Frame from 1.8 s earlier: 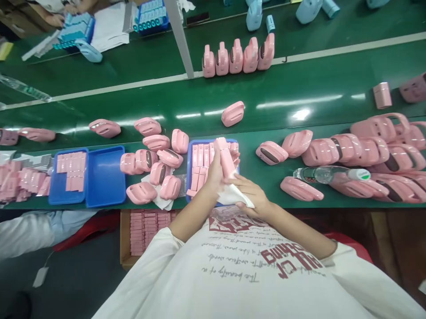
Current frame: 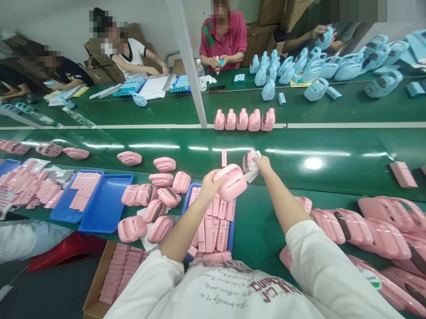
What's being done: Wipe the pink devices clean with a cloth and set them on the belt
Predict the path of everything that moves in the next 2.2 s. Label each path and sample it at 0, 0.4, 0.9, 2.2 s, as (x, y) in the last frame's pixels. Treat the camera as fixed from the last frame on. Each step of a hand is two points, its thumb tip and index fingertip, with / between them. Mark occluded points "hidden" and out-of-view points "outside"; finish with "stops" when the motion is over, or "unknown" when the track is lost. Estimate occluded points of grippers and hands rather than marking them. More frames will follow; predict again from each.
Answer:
white cloth: (253, 168) (257, 174) (246, 241) (237, 226)
pink speaker with handle: (249, 161) (254, 175) stops
pink speaker with handle: (230, 182) (218, 215) (221, 229) (230, 249)
left hand: (227, 176)/(225, 173) (207, 214)/(204, 209) (209, 228)/(210, 220) (229, 237)/(231, 233)
right hand: (252, 155)/(253, 157) (260, 164)/(257, 165) (240, 252)/(232, 232) (236, 257)/(228, 233)

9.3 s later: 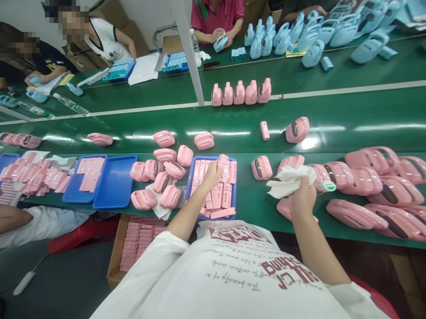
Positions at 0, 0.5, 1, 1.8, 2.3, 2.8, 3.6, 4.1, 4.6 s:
white cloth: (290, 181) (306, 197) (306, 198) (291, 183) (249, 181) (287, 168) (265, 171) (265, 174) (260, 140)
pink speaker with handle: (262, 167) (262, 167) (262, 167) (262, 167) (262, 167) hidden hidden (258, 161) (255, 128)
pink stick-shaped microphone: (222, 161) hidden hidden (253, 182) (251, 196) (263, 183) (250, 182) (240, 140) (249, 126)
pink speaker with handle: (204, 141) (204, 141) (204, 141) (204, 141) (204, 141) (204, 141) (204, 141) (204, 141) (220, 135)
left hand: (221, 170)/(223, 165) (250, 208)/(255, 208) (261, 204)/(256, 202) (237, 167)/(260, 180) (228, 167)/(261, 181) (250, 177)/(263, 183) (248, 179)/(251, 183) (246, 139)/(245, 141) (238, 126)/(235, 121)
right hand: (306, 174)/(297, 172) (325, 192)/(312, 191) (329, 191)/(319, 189) (310, 177)/(298, 172) (249, 197)/(242, 186) (299, 170)/(280, 167) (276, 163)/(266, 168) (259, 161)/(262, 162) (256, 132)/(260, 131)

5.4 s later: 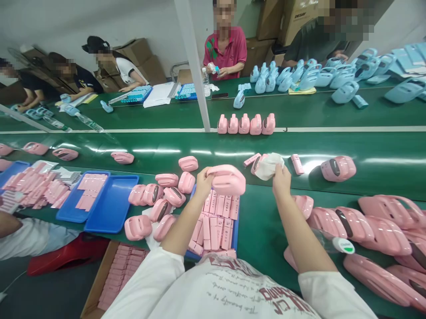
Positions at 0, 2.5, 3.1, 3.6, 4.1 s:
white cloth: (268, 166) hidden (295, 214) (272, 215) (263, 244)
pink speaker with handle: (226, 181) (253, 262) (264, 263) (260, 236) (263, 222)
left hand: (215, 170)/(218, 173) (242, 213)/(264, 243) (240, 237)/(249, 225) (243, 213)/(252, 212) (247, 208)/(261, 213)
right hand: (277, 161)/(270, 161) (267, 219)/(259, 217) (303, 227)/(279, 205) (270, 234)/(258, 209) (254, 251)/(243, 234)

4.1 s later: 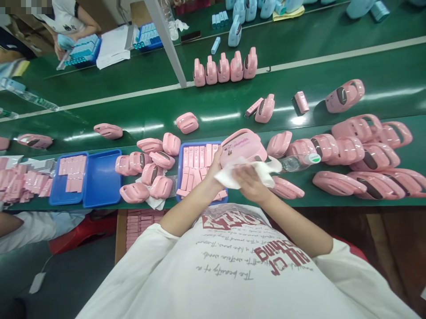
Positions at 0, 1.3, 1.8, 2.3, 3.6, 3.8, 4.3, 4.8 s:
white cloth: (245, 174) (264, 157) (281, 164) (294, 167) (252, 141) (239, 153) (272, 142) (230, 186)
pink stick-shaped microphone: hidden (214, 152) (228, 167) (245, 186) (233, 179) (229, 180) (234, 168) (230, 157)
left hand: (227, 146)/(242, 151) (214, 162)/(213, 154) unknown
right hand: (237, 180)/(228, 171) (266, 149)/(264, 151) (288, 157)/(285, 156) (308, 159)/(307, 153) (235, 166)/(223, 156) (238, 163)/(226, 155) (292, 135)/(277, 129) (226, 201)/(210, 190)

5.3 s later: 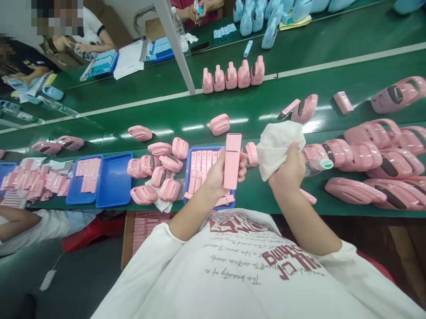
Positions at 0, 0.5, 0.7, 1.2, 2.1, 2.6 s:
white cloth: (278, 147) (221, 178) (251, 161) (255, 163) (226, 126) hidden
pink speaker with handle: (251, 154) (251, 154) (251, 154) (246, 151) (222, 127) (227, 118)
pink stick-shaped microphone: (232, 161) (217, 161) (210, 157) (198, 126) (205, 127) (205, 127)
pink speaker with handle: (220, 125) (220, 125) (220, 125) (220, 125) (191, 145) (247, 185)
left hand: (228, 146)/(244, 159) (216, 152)/(224, 159) (208, 146)/(215, 153) (206, 124)/(201, 123) (186, 140)/(185, 135) (250, 176)/(260, 171)
right hand: (299, 142)/(282, 135) (228, 186)/(215, 179) (257, 151)/(252, 150) (250, 152)/(252, 154) (226, 117)/(227, 122) unknown

